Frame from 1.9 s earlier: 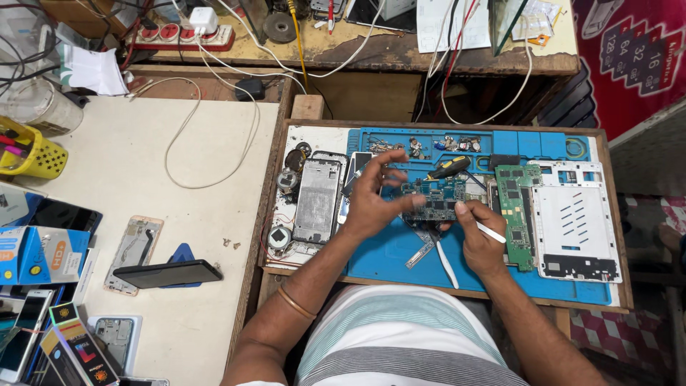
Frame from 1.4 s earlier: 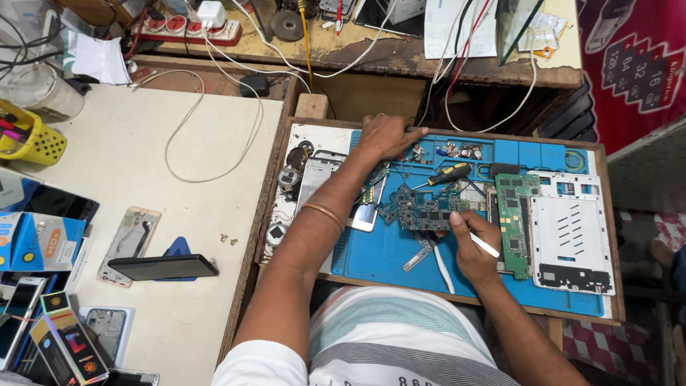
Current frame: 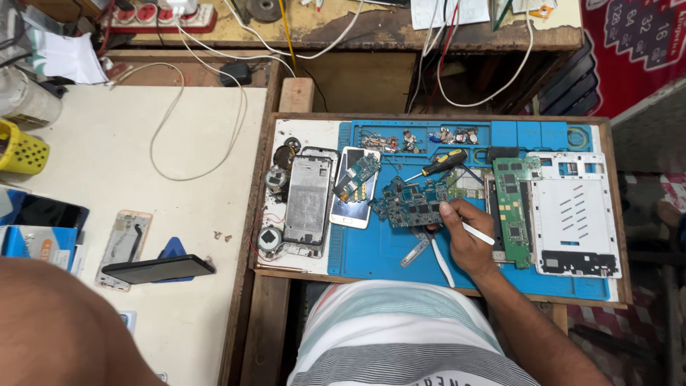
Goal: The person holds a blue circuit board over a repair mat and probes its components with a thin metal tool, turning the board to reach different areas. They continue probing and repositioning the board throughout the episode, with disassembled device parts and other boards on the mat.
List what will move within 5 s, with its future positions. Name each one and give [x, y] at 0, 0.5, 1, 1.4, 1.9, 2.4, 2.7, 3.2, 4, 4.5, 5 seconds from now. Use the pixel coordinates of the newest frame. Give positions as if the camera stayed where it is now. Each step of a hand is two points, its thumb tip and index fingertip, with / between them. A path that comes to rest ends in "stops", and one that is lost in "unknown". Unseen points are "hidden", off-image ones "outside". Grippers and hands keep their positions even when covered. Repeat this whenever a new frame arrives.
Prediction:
blue circuit board: [415, 205] [417, 199] [426, 187] [432, 191] [421, 203] [399, 175] [406, 177] [411, 182] [419, 195] [416, 192] [423, 194]
thin metal tweezers: [474, 231] [472, 229] [479, 222] [490, 222] [485, 223] [479, 211] [464, 215] [462, 211] [459, 214] [454, 217] [442, 221]
right hand: [444, 208]/[434, 220] [442, 211]/[432, 222] [455, 203]/[438, 206] [467, 200]/[450, 210] [456, 206]/[441, 216] [464, 208]/[465, 193] [453, 214]/[447, 198] [451, 205]/[446, 190] [447, 206]/[447, 198] [443, 209]/[443, 202] [430, 218]/[431, 211]

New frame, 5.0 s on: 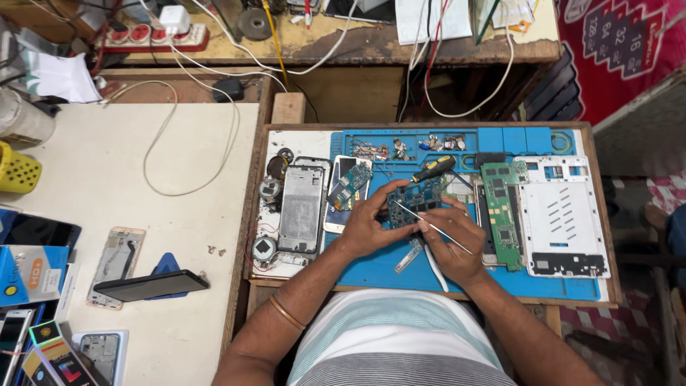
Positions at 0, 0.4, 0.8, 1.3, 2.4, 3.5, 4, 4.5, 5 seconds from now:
blue circuit board: [415, 202] [415, 200] [413, 201] [395, 185] [392, 181] [390, 185] [386, 181] stops
thin metal tweezers: [434, 227] [442, 219] [447, 215] [449, 217] [445, 219] [443, 222] [449, 221] stops
left hand: [415, 230]/[407, 181] [417, 229]/[409, 179] [418, 229]/[407, 181] [407, 208]/[387, 166] [402, 206]/[381, 161] [401, 210]/[379, 167] [399, 207]/[372, 163] stops
right hand: [422, 224]/[422, 217] [431, 216]/[430, 209] [437, 213]/[435, 204] [435, 210]/[435, 204] [431, 218]/[432, 210] [434, 222]/[436, 214] [441, 220]/[443, 213] stops

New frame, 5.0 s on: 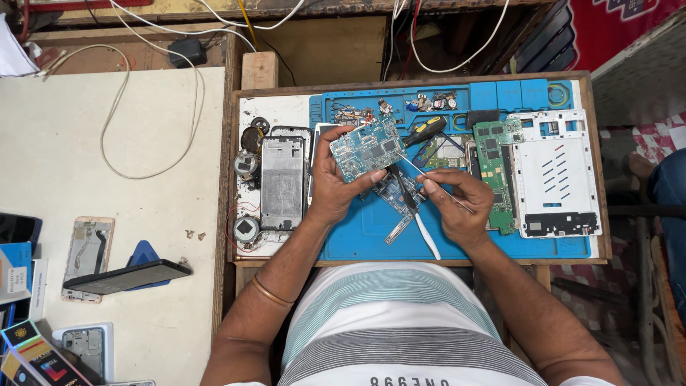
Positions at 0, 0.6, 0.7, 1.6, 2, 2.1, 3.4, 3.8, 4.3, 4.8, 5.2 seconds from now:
blue circuit board: [367, 148] [369, 149] [369, 149] [376, 152] [379, 154] [381, 155] [386, 160] [385, 160] [380, 157] [372, 153] [365, 157]
thin metal tweezers: [435, 182] [428, 189] [426, 190] [430, 188] [424, 192] [420, 196] [440, 178] [437, 172] [436, 181] [435, 185] [433, 189]
left hand: [380, 175]/[353, 129] [387, 176]/[354, 131] [387, 176]/[354, 131] [389, 182]/[363, 132] [394, 185]/[366, 138] [394, 184]/[367, 137] [396, 189]/[375, 140] [395, 188]/[374, 140] [390, 185]/[368, 138] [364, 156]/[365, 123] [357, 150]/[363, 147]
right hand: [429, 185]/[429, 178] [422, 192]/[424, 184] [420, 193]/[422, 186] [426, 191]/[424, 183] [419, 195]/[418, 187] [413, 198]/[411, 190] [433, 178]/[438, 174] [433, 178]/[436, 173] [431, 180]/[432, 175] [426, 184]/[429, 180] [423, 189]/[426, 183]

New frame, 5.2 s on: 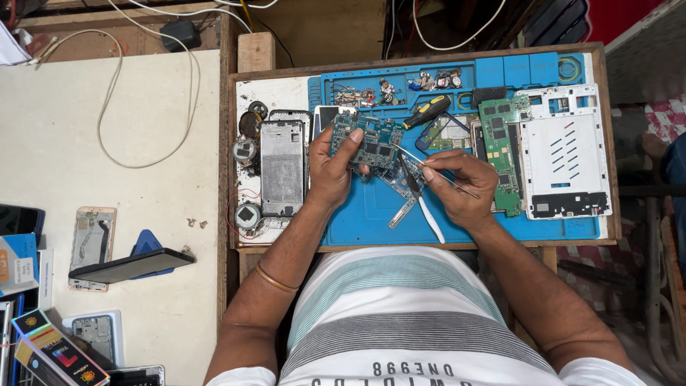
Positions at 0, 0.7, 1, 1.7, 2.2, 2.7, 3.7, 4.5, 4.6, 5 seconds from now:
blue circuit board: [367, 140] [367, 141] [380, 138] [389, 144] [392, 146] [390, 142] [386, 133] [409, 150] stops
thin metal tweezers: [437, 172] [433, 172] [438, 166] [439, 165] [433, 165] [423, 168] [454, 149] [469, 174] stops
left hand: [358, 133]/[365, 130] [359, 134]/[359, 104] [386, 162]/[367, 113] [397, 173]/[376, 120] [400, 175]/[379, 123] [398, 173]/[377, 122] [397, 162]/[374, 112] [408, 184]/[396, 122] [409, 185]/[396, 125] [410, 188]/[394, 130]
right hand: [427, 173]/[430, 166] [423, 172]/[426, 165] [431, 166]/[432, 160] [430, 166]/[435, 159] [428, 166]/[432, 158] [420, 171]/[422, 166] [448, 149]/[451, 141] [440, 154]/[437, 177] stops

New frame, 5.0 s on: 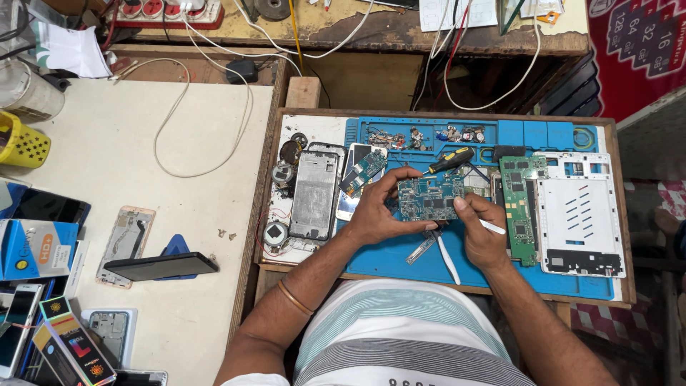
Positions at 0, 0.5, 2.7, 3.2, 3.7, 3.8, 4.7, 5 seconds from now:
blue circuit board: [431, 198] [433, 199] [412, 215] [417, 209] [430, 193] [432, 193] [417, 181] [397, 170]
thin metal tweezers: [487, 224] [486, 222] [468, 236] [471, 233] [475, 226] [479, 227] [485, 221] [476, 201]
right hand: [460, 202]/[455, 222] [459, 203]/[443, 208] [438, 219]/[426, 224] [442, 213]/[425, 216] [450, 207]/[432, 206] [455, 207]/[436, 209] [461, 202]/[447, 209] [462, 202]/[462, 192]

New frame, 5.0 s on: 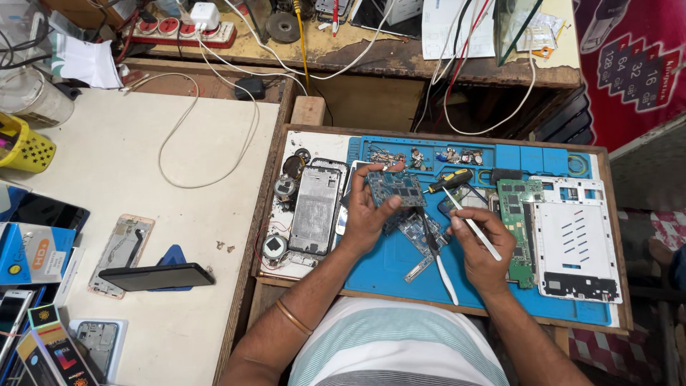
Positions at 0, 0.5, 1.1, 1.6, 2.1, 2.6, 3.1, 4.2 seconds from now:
blue circuit board: [396, 190] [393, 201] [383, 211] [392, 240] [395, 220] [413, 206] [412, 200] [411, 196]
thin metal tweezers: [472, 223] [463, 225] [452, 242] [439, 269] [449, 250] [479, 237] [472, 235] [461, 234]
left hand: [397, 199]/[383, 168] [356, 181]/[399, 165] [345, 190]/[397, 176] [359, 225]/[399, 212] [369, 213]/[395, 193] [417, 232]/[401, 190] [419, 225]/[405, 182] [417, 219]/[403, 170]
right hand: [458, 223]/[458, 214] [452, 225]/[450, 211] [444, 241]/[441, 230] [432, 263]/[432, 252] [439, 246]/[438, 237] [471, 232]/[462, 217] [468, 231]/[457, 217] [447, 228]/[448, 217]

